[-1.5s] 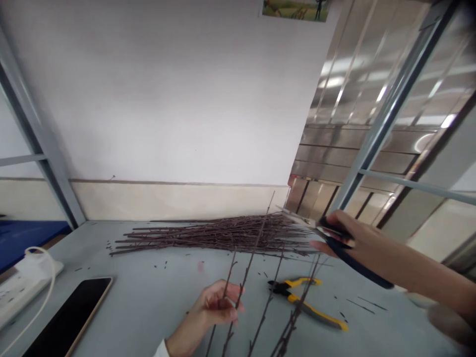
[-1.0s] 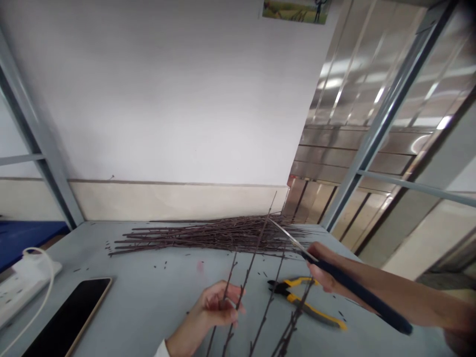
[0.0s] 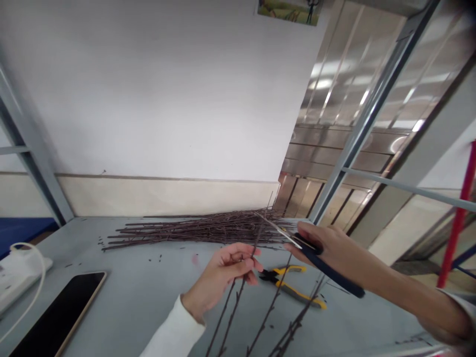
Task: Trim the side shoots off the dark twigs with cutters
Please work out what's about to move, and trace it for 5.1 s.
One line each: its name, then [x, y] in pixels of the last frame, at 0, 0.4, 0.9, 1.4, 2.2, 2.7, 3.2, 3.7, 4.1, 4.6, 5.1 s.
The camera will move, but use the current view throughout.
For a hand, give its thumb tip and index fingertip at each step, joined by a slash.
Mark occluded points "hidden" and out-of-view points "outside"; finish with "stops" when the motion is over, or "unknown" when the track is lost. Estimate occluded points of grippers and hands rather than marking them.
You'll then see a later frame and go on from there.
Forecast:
black-handled scissors: [303, 248] hidden hidden hidden [359, 301] [361, 308] [375, 328] stops
yellow and grey cutters: [285, 281] [285, 281] [285, 281] [285, 281] [285, 281] [285, 281] [285, 281] [291, 275] [340, 241] [348, 257] [310, 271]
dark branched twig: [241, 288] [258, 253] [259, 254] [257, 263] [229, 284] [232, 293] [228, 303] [224, 305] [222, 305] [228, 300] [243, 277]
left hand: [254, 261]/[257, 256] [255, 263]/[263, 254] [248, 272]/[261, 255] [259, 262]/[264, 263] [248, 255]/[246, 255] [247, 264]/[249, 264] [246, 273]/[247, 273] [242, 276]/[244, 276] [242, 275]/[242, 276] [248, 273]/[246, 272] [246, 279]/[247, 276]
right hand: [285, 245]/[312, 249] [290, 258]/[313, 259] [296, 257]/[333, 262] [305, 257]/[311, 240] unknown

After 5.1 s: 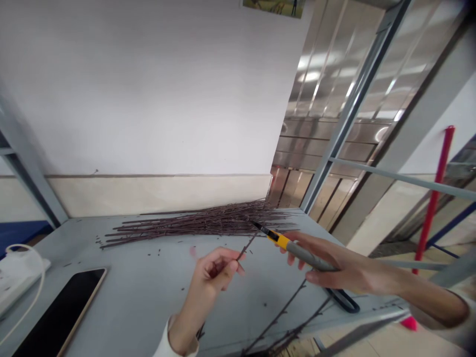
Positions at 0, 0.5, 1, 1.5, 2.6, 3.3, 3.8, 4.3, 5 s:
yellow and grey cutters: [294, 248] [294, 255] [294, 258] hidden [281, 270] [265, 279] [281, 269] [279, 273] [288, 287]
dark branched twig: [237, 260] [239, 265] [241, 268] [242, 270] [238, 262] [233, 260] [239, 271] [216, 303] [238, 275]
left hand: [239, 261]/[241, 260] [239, 266]/[242, 267] [244, 269]/[246, 271] [245, 271]/[246, 273] [239, 266]/[241, 271] [236, 260]/[239, 262] [244, 269]/[244, 273] [246, 271]/[244, 275] [245, 272]/[249, 279]
right hand: [305, 276]/[275, 239] [300, 278]/[275, 251] [294, 271]/[278, 256] unknown

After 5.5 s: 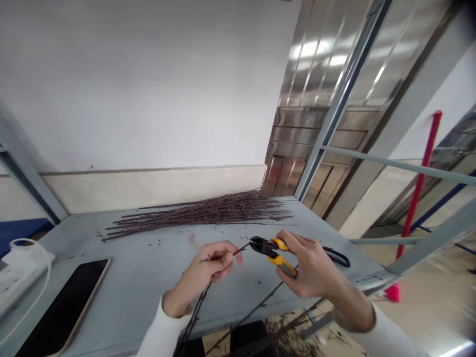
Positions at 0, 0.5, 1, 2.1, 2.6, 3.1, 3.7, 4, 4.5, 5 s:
yellow and grey cutters: [278, 254] [280, 273] [272, 253] [293, 265] [298, 259] [305, 252] [285, 251] [281, 274] [281, 253] [287, 243]
dark branched twig: [210, 282] [231, 255] [212, 285] [206, 289] [209, 290] [217, 298] [243, 242] [240, 241] [240, 249] [238, 253]
left hand: [241, 253]/[239, 266] [238, 250]/[237, 267] [242, 259]/[237, 269] [243, 255]/[241, 274] [244, 265]/[249, 286] [250, 261]/[254, 273] [242, 244]/[251, 247] [240, 239]/[249, 245] [243, 248]/[251, 258] [239, 250]/[249, 261]
right hand: [283, 264]/[279, 252] [327, 328]/[291, 305] [279, 269]/[272, 249] [310, 277]/[285, 264] unknown

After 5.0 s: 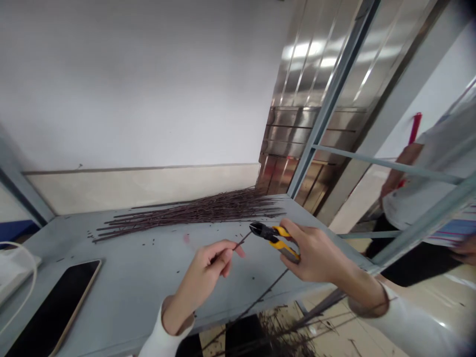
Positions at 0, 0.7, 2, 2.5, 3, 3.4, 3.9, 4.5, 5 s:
yellow and grey cutters: [280, 239] hidden [293, 261] [294, 259] [281, 243] [271, 236] [271, 244] [274, 241] [274, 233]
dark branched twig: [233, 250] [214, 282] [223, 274] [235, 256] [235, 246] [227, 242] [223, 246] [213, 292] [216, 295]
left hand: [234, 247]/[243, 258] [239, 256]/[241, 273] [239, 248]/[242, 265] [242, 253]/[249, 262] [227, 255]/[237, 244] [216, 256]/[227, 243] [211, 261]/[225, 247] [236, 265]/[234, 280] [239, 267]/[236, 278]

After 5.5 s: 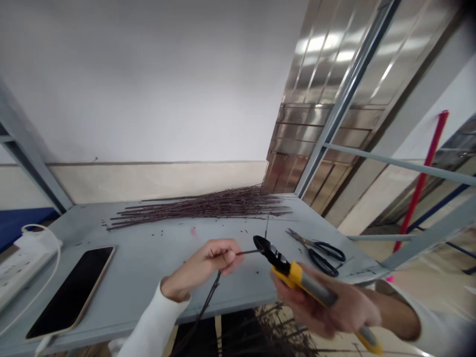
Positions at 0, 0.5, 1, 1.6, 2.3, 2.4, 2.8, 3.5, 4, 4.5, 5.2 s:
yellow and grey cutters: [295, 276] [299, 254] [307, 260] [287, 238] [288, 239] [286, 244] [302, 256] [312, 240] [310, 238] [305, 239] [304, 246]
dark branched twig: [219, 274] [234, 252] [245, 246] [243, 248] [233, 239] [233, 238] [242, 236] [231, 285] stops
left hand: [243, 251]/[236, 268] [244, 249]/[248, 261] [235, 256]/[249, 247] [231, 265]/[248, 254] [229, 241]/[242, 245] [230, 240]/[243, 245] [230, 241]/[247, 243] [258, 262]/[256, 276] [254, 256]/[253, 272] [259, 263]/[258, 279] [257, 264]/[258, 279]
right hand: [333, 343]/[302, 298] [317, 298]/[294, 272] [320, 311]/[302, 283] [299, 248]/[292, 238] [295, 240]/[292, 238] [295, 250]/[291, 243] [335, 301]/[310, 293] [311, 235]/[306, 227] [317, 231]/[308, 223] [311, 236]/[302, 228] [310, 252]/[301, 241]

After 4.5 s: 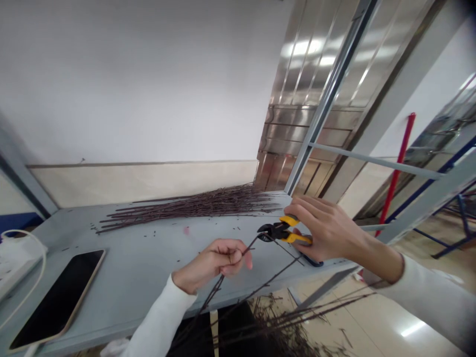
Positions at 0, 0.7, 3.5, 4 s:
dark branched twig: [222, 278] [222, 277] [172, 279] [114, 294]
left hand: [247, 255]/[246, 270] [246, 256]/[246, 270] [184, 227]/[190, 225] [117, 213]/[123, 205]
right hand: [294, 228]/[286, 221] [293, 243]/[285, 233] [294, 235]/[289, 227] [285, 237]/[277, 225]

